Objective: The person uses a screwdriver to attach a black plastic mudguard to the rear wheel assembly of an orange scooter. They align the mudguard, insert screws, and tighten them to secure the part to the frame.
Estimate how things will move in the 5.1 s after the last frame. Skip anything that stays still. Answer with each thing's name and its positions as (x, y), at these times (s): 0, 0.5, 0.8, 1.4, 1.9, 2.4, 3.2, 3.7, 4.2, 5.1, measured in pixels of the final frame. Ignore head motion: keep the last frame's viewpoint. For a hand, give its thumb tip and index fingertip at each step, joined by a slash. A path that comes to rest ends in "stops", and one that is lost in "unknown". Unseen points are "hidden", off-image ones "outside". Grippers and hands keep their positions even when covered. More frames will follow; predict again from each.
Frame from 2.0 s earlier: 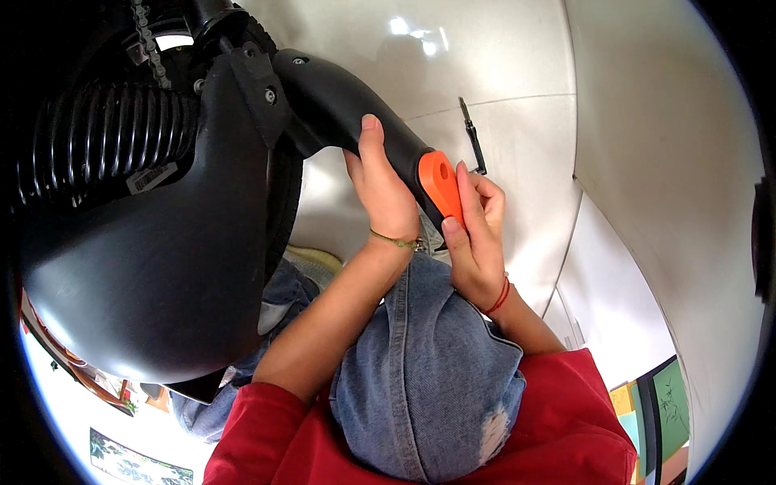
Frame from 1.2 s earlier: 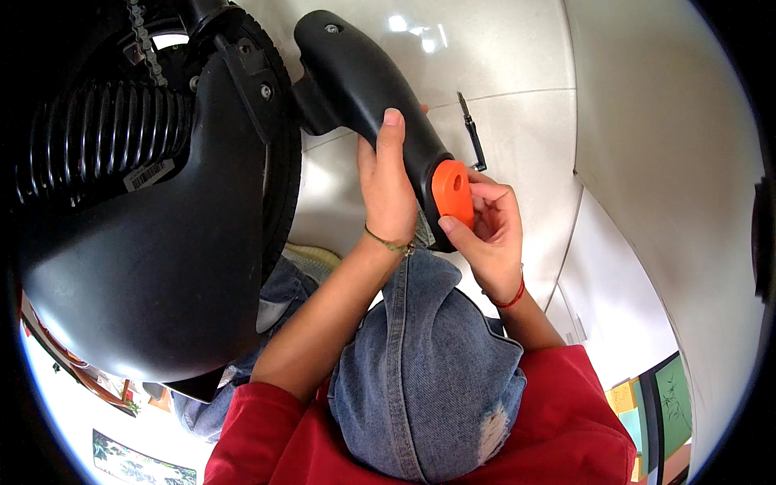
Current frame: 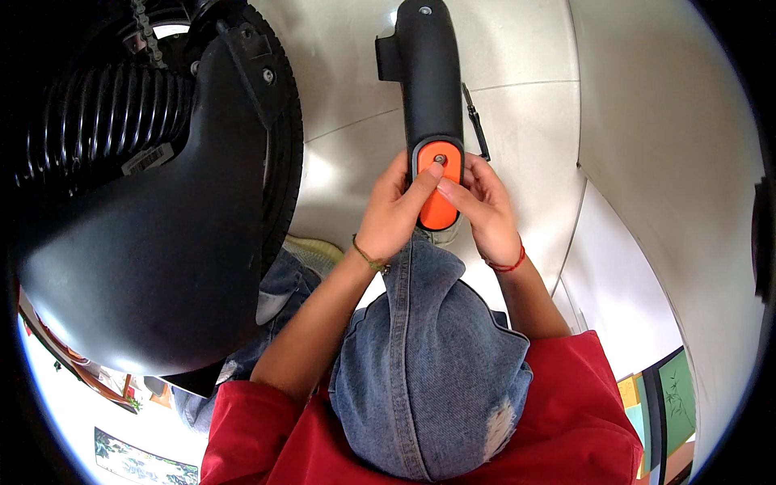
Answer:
black plastic guard with orange cap: (432, 99) (413, 99) (416, 102) (411, 115) (410, 122) (409, 122) (408, 123) (424, 131) (430, 116) (424, 121)
black L-shaped screwdriver: (477, 125) (477, 125) (477, 125) (479, 128) (502, 156) (482, 202) (477, 202) (498, 195) (515, 211) (513, 215)
left hand: (436, 164)/(439, 161) (408, 160)/(421, 166) (418, 175)/(423, 162) (429, 201)/(430, 179) (423, 205)/(422, 197) (421, 207)/(421, 197) (419, 209)/(415, 199) (435, 223)/(427, 211) (439, 209)/(423, 197) (436, 222)/(421, 213)
right hand: (444, 184)/(444, 155) (423, 197)/(432, 153) (427, 188)/(434, 150) (480, 156)/(494, 147) (529, 182)/(529, 168) (514, 228)/(514, 214) (506, 236)/(499, 216) (542, 202)/(539, 183) (561, 243)/(550, 199) (554, 268)/(556, 224)

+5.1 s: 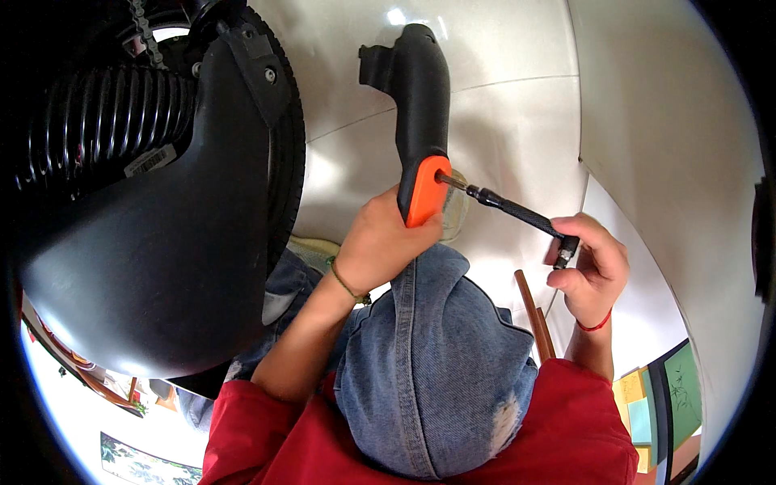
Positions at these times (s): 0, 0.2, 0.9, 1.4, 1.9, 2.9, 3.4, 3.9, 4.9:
black plastic guard with orange cap: (422, 119) (427, 125) (423, 115) (427, 109) (457, 91) (495, 88) (490, 97) (450, 108) (461, 91)
black L-shaped screwdriver: (513, 209) (512, 216) (517, 205) (509, 220) (511, 222) (520, 237) (525, 242) (523, 241) (527, 226)
left hand: (436, 218)/(421, 210) (438, 226)/(420, 212) (434, 220)/(414, 204) (427, 218)/(404, 192) (418, 219)/(390, 163) (423, 229)/(410, 162) (427, 230)/(413, 171) (435, 239)/(432, 201) (435, 224)/(419, 177)
right hand: (556, 260)/(556, 216) (582, 208)/(556, 218) (583, 219)/(563, 196) (571, 222)/(542, 224) (565, 244)/(540, 201) (547, 236)/(508, 233) (582, 251)/(523, 243) (549, 299)/(560, 253) (556, 281)/(564, 250)

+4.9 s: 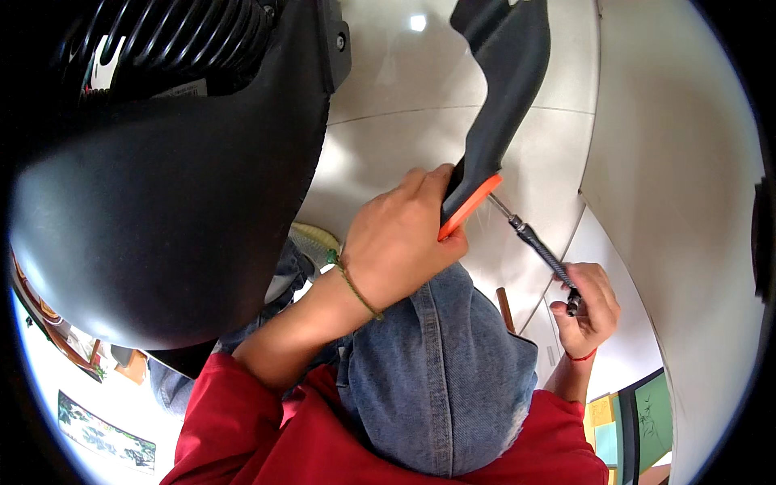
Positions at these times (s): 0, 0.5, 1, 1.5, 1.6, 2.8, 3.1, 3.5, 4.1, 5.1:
black plastic guard with orange cap: (503, 109) (548, 130) (595, 136) (544, 104) (509, 94) (443, 43) (497, 62) (577, 95) (576, 75) outside
black L-shaped screwdriver: (537, 245) (544, 246) (549, 251) (560, 238) (554, 237) (533, 205) (537, 223) (553, 233) (547, 229) (550, 99)
left hand: (454, 228)/(446, 180) (445, 228)/(454, 157) (467, 234)/(479, 148) (458, 234)/(461, 161) (453, 226)/(447, 161) (439, 191)/(413, 162) (445, 212)/(427, 128) (449, 224)/(460, 125) (454, 225)/(456, 115) (453, 110)/(423, 80)
right hand: (557, 299)/(568, 271) (575, 281)/(583, 243) (579, 259)/(539, 285) (602, 298)/(589, 242) (606, 302)/(589, 252) (563, 286)/(573, 209) (602, 228)/(555, 260) (606, 238)/(574, 231) (587, 244)/(520, 255) (603, 115)/(571, 104)

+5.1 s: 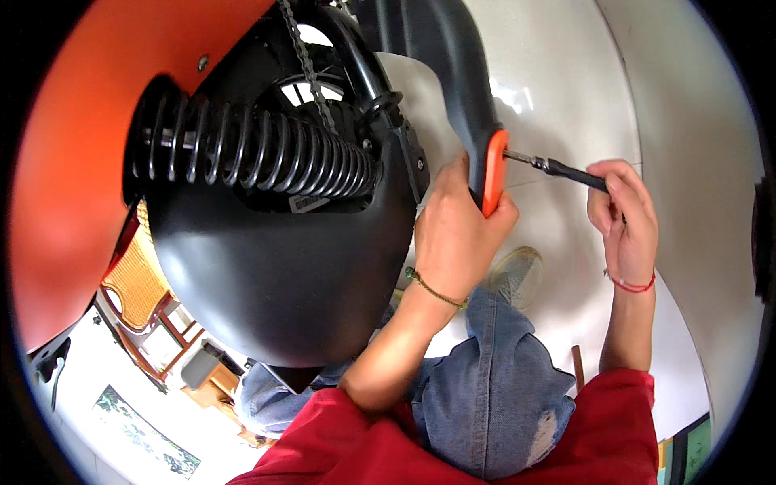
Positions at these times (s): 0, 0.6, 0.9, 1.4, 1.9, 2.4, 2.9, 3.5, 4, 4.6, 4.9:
black plastic guard with orange cap: (467, 87) (449, 89) (449, 81) (423, 76) (411, 84) (401, 87) (396, 88) (392, 85) (382, 77) (375, 63) (375, 63)
black L-shaped screwdriver: (572, 173) (556, 136) (556, 130) (535, 122) (524, 125) (515, 121) (512, 118) (515, 132) stops
left hand: (501, 198)/(478, 175) (501, 212)/(444, 162) (481, 202)/(459, 164) (426, 195)/(460, 165) (433, 199)/(457, 165) (411, 207)/(457, 182) (427, 196)/(454, 201) (425, 187)/(444, 167) (420, 193)/(445, 158) (452, 114)/(481, 117) (451, 115)/(482, 121)
right hand: (615, 176)/(591, 173) (588, 129)/(567, 128) (591, 126)/(570, 122) (572, 120)/(545, 116) (564, 121)/(536, 120) (555, 114)/(528, 115) (557, 111)/(527, 112) (543, 156)/(534, 128) (547, 94)/(554, 172) (554, 164)/(561, 94) (563, 152)/(564, 91)

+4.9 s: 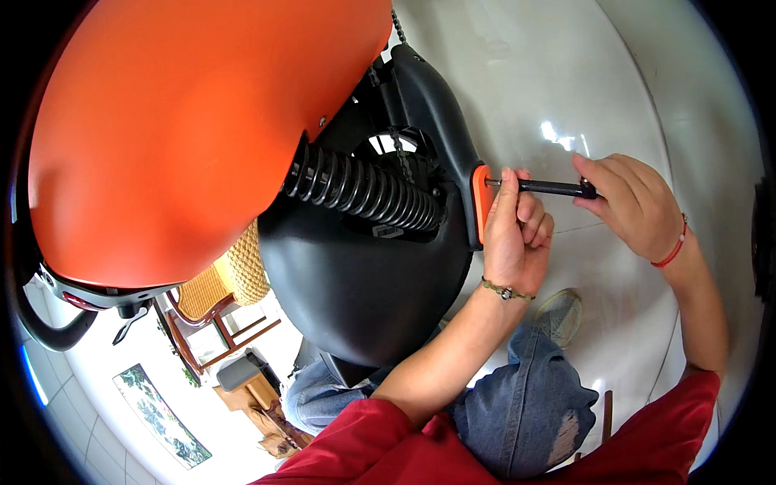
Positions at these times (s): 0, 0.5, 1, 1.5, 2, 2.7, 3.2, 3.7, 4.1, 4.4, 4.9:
left hand: (502, 173)/(525, 177) (505, 161)/(529, 167) (510, 167)/(531, 177) (511, 168)/(529, 174) (517, 172)/(535, 182) (517, 176)/(536, 186) (517, 169)/(536, 178) (519, 173)/(538, 181) (512, 173)/(533, 182) (518, 177)/(538, 185) (511, 174)/(536, 187)
right hand: (586, 202)/(579, 155) (573, 187)/(582, 186) (575, 172)/(584, 190) (585, 187)/(581, 187) (593, 183)/(598, 174) (581, 198)/(584, 189) (586, 184)/(581, 190) (578, 195)/(589, 197) (588, 192)/(583, 180) (583, 206)/(580, 231) (578, 164)/(562, 196)

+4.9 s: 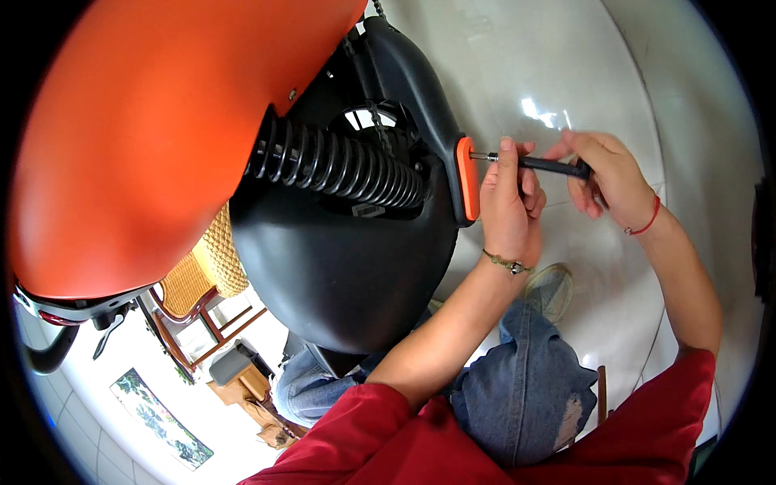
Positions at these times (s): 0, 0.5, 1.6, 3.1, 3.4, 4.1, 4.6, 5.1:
black L-shaped screwdriver: (535, 162) (537, 157) (537, 157) (410, 17) (399, 12) outside (457, 16) (449, 11)
left hand: (500, 143)/(527, 156) (505, 140)/(532, 151) (500, 138)/(529, 153) (328, 387)/(325, 380) (254, 292)/(237, 275) (261, 291)/(252, 279) (254, 295)/(246, 290) (253, 299)/(247, 293)
right hand: (571, 132)/(554, 167) (571, 160)/(577, 198) (571, 170)/(564, 154) (361, 60)/(404, 55) (348, 65)/(404, 62) (453, 20)/(455, 11) (480, 24)/(464, 18) (472, 12)/(464, 17)

